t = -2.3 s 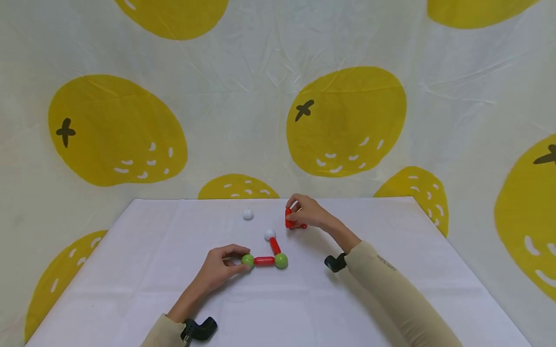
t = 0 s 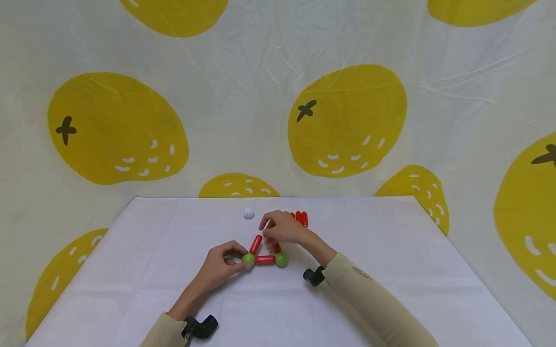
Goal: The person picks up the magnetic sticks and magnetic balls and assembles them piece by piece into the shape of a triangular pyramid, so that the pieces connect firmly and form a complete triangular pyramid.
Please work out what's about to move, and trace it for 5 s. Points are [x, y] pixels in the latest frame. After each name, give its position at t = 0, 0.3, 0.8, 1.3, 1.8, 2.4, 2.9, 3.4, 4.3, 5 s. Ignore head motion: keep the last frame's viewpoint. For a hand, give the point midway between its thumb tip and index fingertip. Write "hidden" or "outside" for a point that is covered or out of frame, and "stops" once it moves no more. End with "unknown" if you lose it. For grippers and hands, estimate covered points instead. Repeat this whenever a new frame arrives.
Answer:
right hand: [266, 234] [280, 234] [281, 245] [281, 247] [278, 247] [277, 246] [278, 248] [278, 248] [301, 218] [307, 217]

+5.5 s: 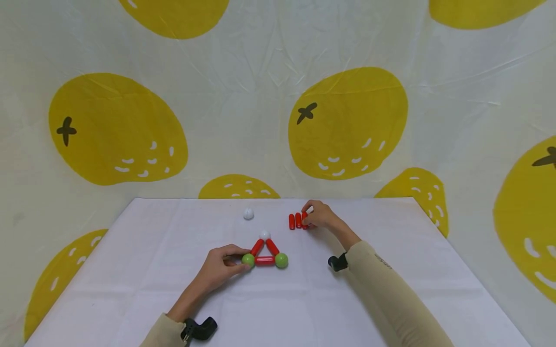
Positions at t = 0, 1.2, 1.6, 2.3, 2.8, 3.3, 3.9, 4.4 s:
red magnetic stick: [305, 221] [301, 222] [290, 227] [277, 239] [276, 243] stops
right hand: [308, 218] [303, 220] [292, 225] [280, 240] [280, 243] [280, 243] stops

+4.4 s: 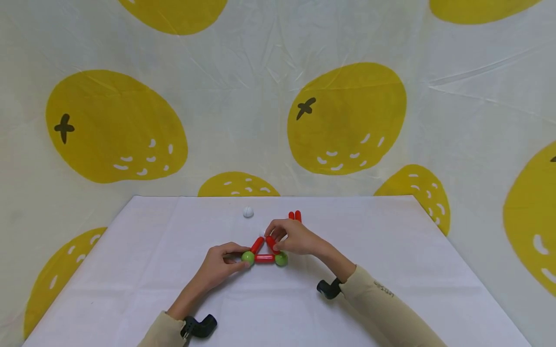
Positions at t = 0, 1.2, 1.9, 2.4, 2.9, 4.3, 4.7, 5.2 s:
red magnetic stick: [298, 216] [298, 216] [298, 219] [299, 219] [298, 219] [274, 212] [266, 217] [264, 229]
right hand: [274, 244] [298, 211] [302, 215] [302, 216] [302, 215] [276, 211] [269, 218] [267, 228]

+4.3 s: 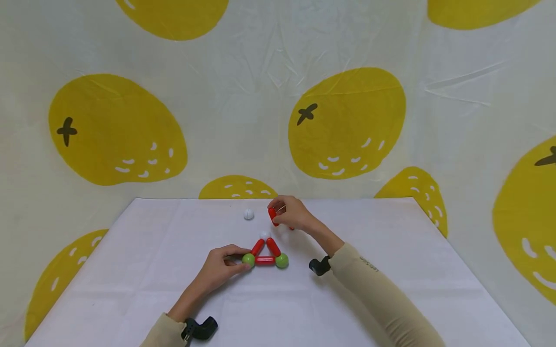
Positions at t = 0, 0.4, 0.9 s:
red magnetic stick: [274, 216] [266, 221] [264, 230]
right hand: [276, 215] [269, 221] [267, 231]

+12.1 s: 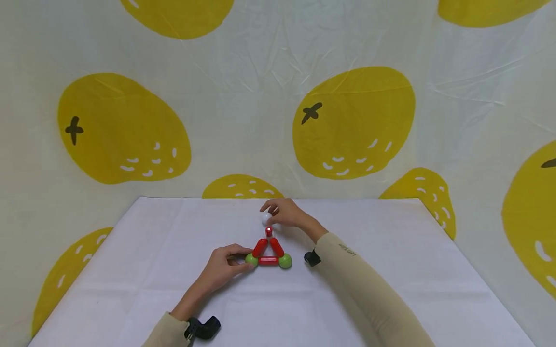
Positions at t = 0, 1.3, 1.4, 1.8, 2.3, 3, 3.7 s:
white magnetic ball: [267, 219] [281, 219] [281, 218] [276, 217] [270, 223] [269, 228] [266, 235]
right hand: [269, 219] [283, 220] [283, 219] [279, 217] [274, 225] [273, 229] [267, 237]

